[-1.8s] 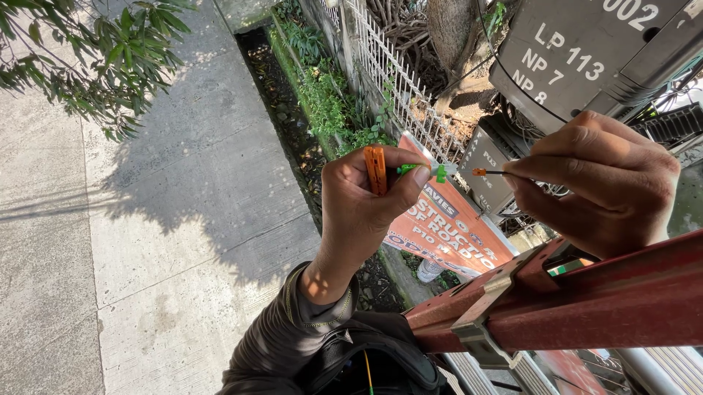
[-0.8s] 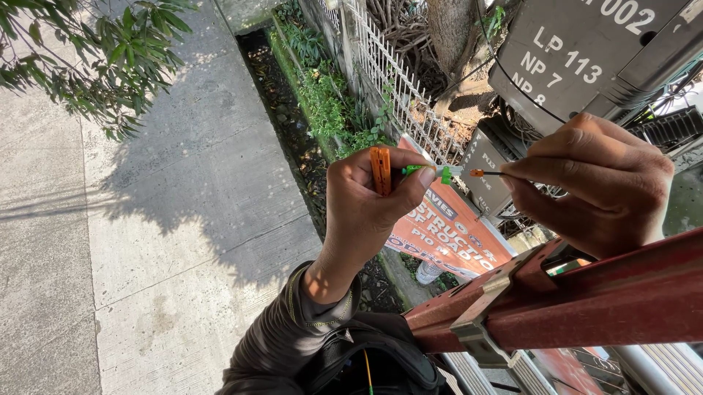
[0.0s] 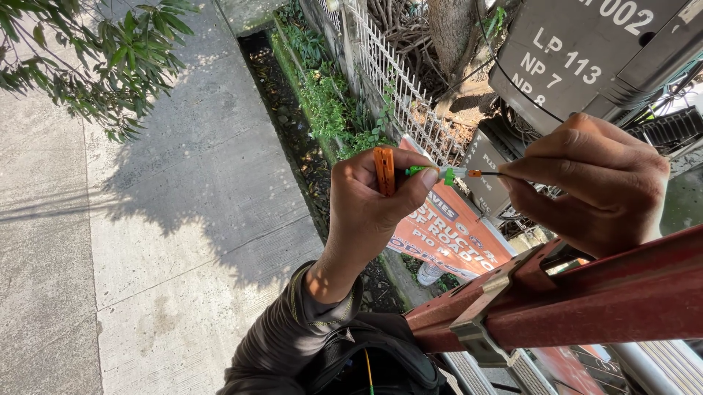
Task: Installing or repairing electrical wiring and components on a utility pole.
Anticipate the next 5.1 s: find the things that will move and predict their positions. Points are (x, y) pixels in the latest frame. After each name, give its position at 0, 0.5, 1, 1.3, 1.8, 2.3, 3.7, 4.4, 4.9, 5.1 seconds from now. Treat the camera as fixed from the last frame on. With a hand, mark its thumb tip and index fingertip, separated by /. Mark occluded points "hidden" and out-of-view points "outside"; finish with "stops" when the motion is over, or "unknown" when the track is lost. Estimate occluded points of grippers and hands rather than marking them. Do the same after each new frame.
orange plastic fiber guide tool: (384, 170) (388, 171) (392, 174) (392, 173) (395, 173) (395, 173) (409, 175) (406, 168) (404, 167) (410, 169)
green fiber optic connector: (436, 173) (439, 175) (443, 178) (443, 178) (445, 177) (445, 177) (456, 179) (442, 172) stops
thin black fiber cable: (490, 173) (490, 175) (488, 177) (487, 178) (485, 178) (485, 178) (470, 182) (474, 173) stops
left hand: (430, 175)/(430, 173) (433, 176)/(433, 175) (437, 179)/(437, 178) (437, 180)/(437, 178) (440, 179)/(440, 177) (440, 178)/(441, 173) (436, 173)/(447, 181) (440, 171)/(444, 177) (440, 169)/(443, 173) (446, 172)/(450, 176)
right hand: (507, 184)/(511, 166) (505, 186)/(508, 168) (500, 182)/(507, 170) (501, 184)/(505, 171) (499, 186)/(504, 170) (500, 187)/(503, 167) (493, 204)/(477, 185) (483, 191)/(485, 175) (485, 187)/(488, 172) (487, 185)/(492, 173)

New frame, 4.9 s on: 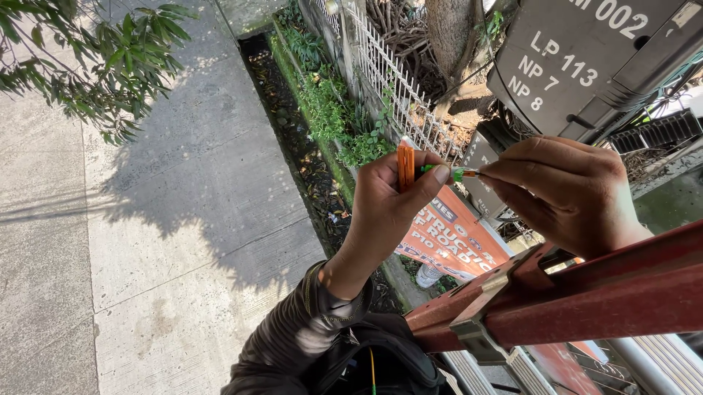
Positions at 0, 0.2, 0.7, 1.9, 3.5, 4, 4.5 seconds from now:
orange plastic fiber guide tool: (405, 168) (411, 170) (412, 171) (421, 178) (363, 389) outside (378, 310)
green fiber optic connector: (444, 172) (446, 175) (445, 173) (453, 179) hidden hidden (480, 169)
yellow patch cord with green plug: (373, 370) (373, 370) (373, 370) (373, 370) (383, 384) outside (394, 361)
left hand: (441, 170)/(443, 174) (447, 172)/(451, 177) (446, 171)/(451, 172) (465, 183)/(467, 178) (367, 386)/(373, 379) (358, 394)/(366, 381) (363, 374)/(354, 372)

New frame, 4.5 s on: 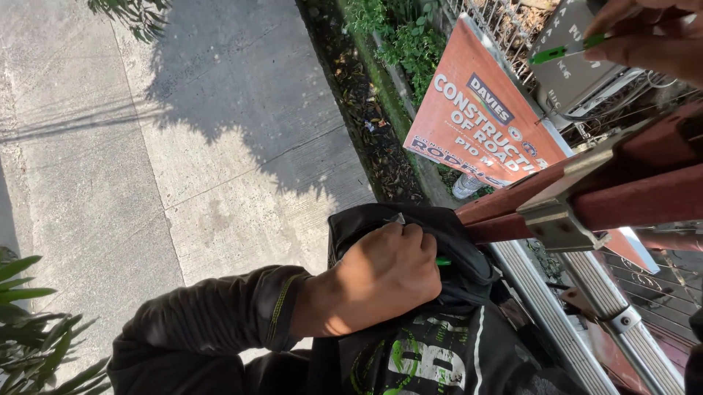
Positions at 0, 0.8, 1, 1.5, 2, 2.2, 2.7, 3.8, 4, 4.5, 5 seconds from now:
orange plastic fiber guide tool: (432, 210) (469, 38) (488, 11) (517, 3) (551, 2) (560, 0) outside outside outside outside outside
green fiber optic connector: (565, 49) (572, 29) (583, 10) (605, 9) (623, 11) (628, 11) (614, 22) hidden hidden hidden hidden
thin black fiber cable: hidden hidden hidden hidden hidden hidden (592, 0) (575, 37) (517, 52) (482, 59) outside
yellow patch cord with green plug: (443, 262) (408, 274) stops
left hand: (407, 275)/(398, 273) (532, 34)/(534, 25) (551, 2)/outside outside outside outside outside outside outside outside outside
right hand: (587, 61)/(584, 47) (602, 39)/(606, 14) (600, 37)/(616, 5) (599, 40)/(608, 13) (606, 41)/(617, 14) (608, 41)/(618, 11) (614, 38)/(618, 29) (621, 116)/(625, 110) (559, 123)/(561, 115) (508, 142)/(508, 120) (569, 49)/outside

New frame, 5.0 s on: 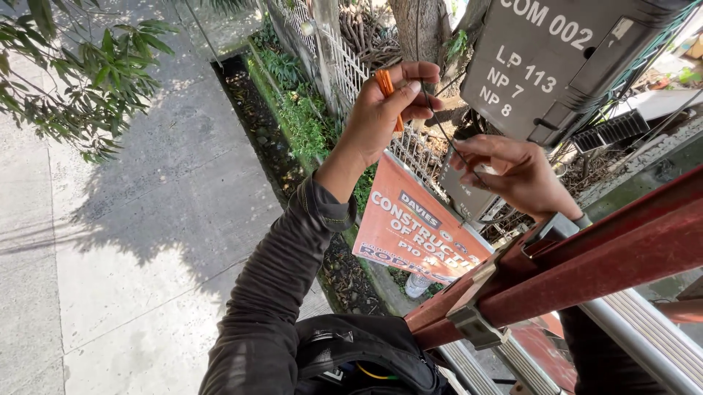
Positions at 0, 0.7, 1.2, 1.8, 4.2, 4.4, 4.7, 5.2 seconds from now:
orange plastic fiber guide tool: (389, 97) (393, 107) (443, 127) (462, 119) hidden hidden hidden (475, 150)
thin black fiber cable: (445, 134) (492, 100) (519, 97) (536, 103) hidden hidden hidden hidden
clear plastic packet with green connector: hidden hidden hidden hidden hidden (396, 338) (382, 337) (389, 278)
left hand: (418, 83)/(434, 72) (405, 83)/(428, 88) (471, 119)/(490, 114) (451, 103)/(505, 82) (390, 323)/(392, 319) (379, 339)/(378, 332) (369, 341)/(361, 337) (375, 276)/(385, 265)
right hand: (472, 174)/(461, 144) (524, 100)/(517, 104) (560, 100)/(547, 109) (572, 103)/(555, 101) unknown

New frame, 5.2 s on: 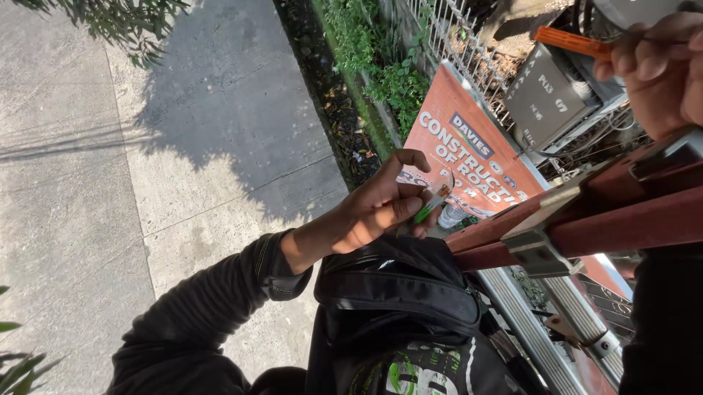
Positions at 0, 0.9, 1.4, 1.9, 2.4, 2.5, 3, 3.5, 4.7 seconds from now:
orange plastic fiber guide tool: (573, 44) (506, 11) outside outside outside outside outside outside outside
clear plastic packet with green connector: (434, 203) outside outside outside outside outside outside (641, 25) outside
left hand: (418, 200)/(430, 188) outside/(531, 4) outside outside outside outside outside outside outside
right hand: outside/(674, 55) outside outside outside outside outside outside outside outside

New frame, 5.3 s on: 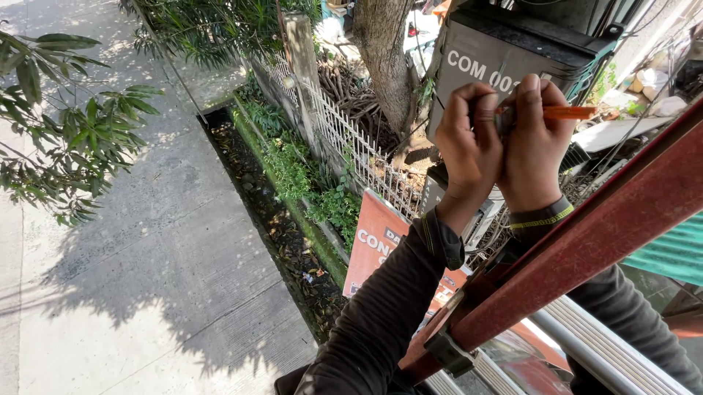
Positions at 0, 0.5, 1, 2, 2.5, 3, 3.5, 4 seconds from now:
orange plastic fiber guide tool: (566, 113) (496, 160) (483, 182) (469, 159) (475, 158) (476, 153) (464, 156) (465, 155)
thin black fiber cable: (477, 100) (458, 102) (443, 99) (413, 93) hidden hidden hidden hidden
clear plastic packet with green connector: (504, 121) (454, 138) (430, 144) (445, 156) (446, 161) (446, 166) stops
left hand: (485, 92)/(488, 97) (432, 112)/(440, 113) (408, 117)/(417, 124) (428, 120)/(435, 122) (428, 123)/(436, 124) stops
right hand: (532, 82)/(519, 102) (469, 134)/(463, 139) (450, 166)/(443, 167) (449, 141)/(446, 132) (450, 148)/(444, 130) (447, 149)/(448, 138) stops

